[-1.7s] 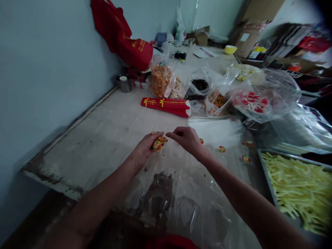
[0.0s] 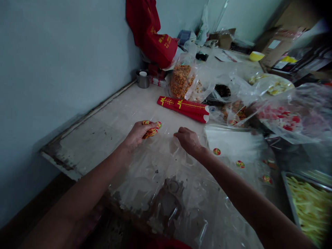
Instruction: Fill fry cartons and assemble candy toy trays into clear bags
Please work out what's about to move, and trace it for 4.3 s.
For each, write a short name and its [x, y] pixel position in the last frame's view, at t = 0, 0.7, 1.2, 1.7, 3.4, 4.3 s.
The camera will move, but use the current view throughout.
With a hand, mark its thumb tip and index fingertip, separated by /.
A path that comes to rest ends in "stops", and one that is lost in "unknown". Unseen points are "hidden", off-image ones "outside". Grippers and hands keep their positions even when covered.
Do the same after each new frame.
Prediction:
handful of round colorful candies: [151, 129] [134, 126] [136, 127] hidden hidden [109, 118]
round colorful candy: hidden hidden [146, 125] [149, 115] hidden hidden
left hand: [160, 124]/[157, 126] [139, 118]/[139, 119] [141, 121]/[142, 118] unknown
right hand: [178, 137]/[174, 139] [157, 126]/[160, 126] [141, 124]/[144, 125] [144, 114]/[144, 114] [118, 113]/[120, 113] [117, 114]/[118, 111]

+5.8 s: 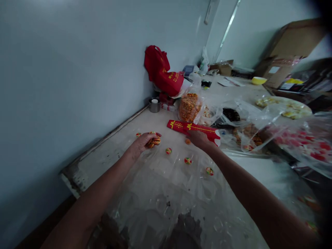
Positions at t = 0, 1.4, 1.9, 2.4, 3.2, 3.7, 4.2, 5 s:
handful of round colorful candies: [153, 140] [111, 145] [105, 154] [91, 165] [68, 178] [74, 178] [89, 170] [108, 176]
round colorful candy: hidden hidden hidden [104, 146] [95, 150] stops
round colorful candy: hidden hidden hidden [112, 171] [112, 171] [104, 162] [106, 161] [108, 159]
left hand: [160, 138]/[160, 136] [116, 139]/[115, 136] [104, 144]/[106, 145] [95, 156]/[92, 155] [71, 168]/[70, 166] [81, 169]/[80, 165] [96, 161]/[94, 159] [117, 172]/[118, 164]
right hand: [187, 136]/[186, 136] [122, 129]/[123, 134] [109, 148]/[112, 147] [103, 144]/[109, 144] [98, 156]/[104, 155] [107, 160]/[109, 160] [95, 162]/[103, 161] [117, 177]/[116, 177]

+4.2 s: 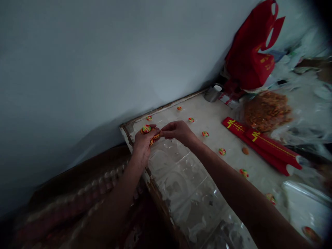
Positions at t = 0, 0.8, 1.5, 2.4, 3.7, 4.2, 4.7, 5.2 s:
handful of round colorful candies: [151, 135] [170, 149] [185, 167] [234, 208] outside outside outside outside
round colorful candy: hidden hidden hidden [227, 193] [215, 203] stops
left hand: [161, 130]/[155, 126] [184, 151]/[178, 142] [194, 162]/[196, 157] [259, 230]/[241, 215] outside outside outside unknown
right hand: [160, 130]/[162, 131] [180, 154]/[178, 154] [198, 175]/[196, 165] [255, 214]/[245, 207] outside outside outside unknown

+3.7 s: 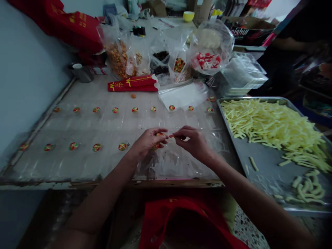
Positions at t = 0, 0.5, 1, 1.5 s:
handful of round colorful candies: [158, 142] [167, 143] [180, 143] [201, 144]
left hand: [169, 137]/[170, 133] [178, 139]/[173, 136] [192, 140]/[189, 132] [218, 137]/[212, 131]
right hand: [174, 139]/[171, 138] [178, 133]/[175, 132] [195, 144]/[196, 143] [222, 135]/[221, 136]

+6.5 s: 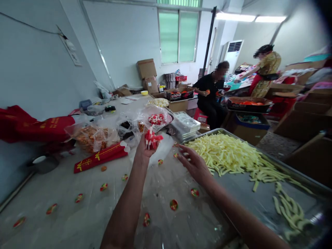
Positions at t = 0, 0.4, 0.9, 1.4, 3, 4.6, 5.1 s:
handful of red and white candies: [152, 139] [168, 169] [155, 175] hidden hidden [156, 167] [146, 177]
red and white candy: hidden [177, 160] [185, 157] [178, 150] hidden hidden [180, 151]
left hand: [147, 131]/[151, 132] [163, 160]/[168, 160] [153, 165]/[158, 164] unknown
right hand: [179, 156]/[178, 147] [175, 162]/[175, 163] [186, 150]/[184, 151] [177, 146]/[176, 146] [184, 156]/[182, 153] [187, 160]/[186, 159] outside

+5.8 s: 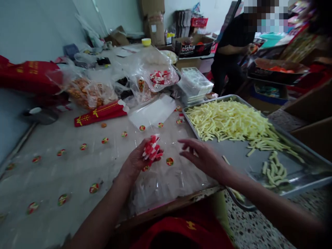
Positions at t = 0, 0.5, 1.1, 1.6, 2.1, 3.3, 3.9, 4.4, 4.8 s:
handful of red and white candies: [152, 149] [148, 142] [141, 134] [137, 139] [122, 143] [99, 152] [93, 153] [73, 161] [75, 157]
red and white candy: hidden [156, 131] [164, 119] stops
red and white candy: hidden hidden hidden [139, 128] [146, 122] hidden [136, 124] stops
red and white candy: hidden hidden hidden hidden hidden hidden [94, 146] [105, 131] [103, 137]
left hand: [152, 138]/[157, 141] [147, 131]/[154, 135] [140, 124]/[149, 126] [137, 129]/[147, 131] [121, 132]/[131, 132] [94, 142]/[104, 141] [86, 145]/[94, 143] [66, 154]/[73, 149] [60, 153]/[69, 147]
right hand: [183, 154]/[178, 145] [156, 131]/[154, 130] [167, 123]/[164, 123] [137, 122]/[139, 124] [142, 118]/[144, 118] [122, 124]/[126, 126] [92, 150]/[95, 147] [100, 131]/[107, 129] [98, 134]/[102, 133]

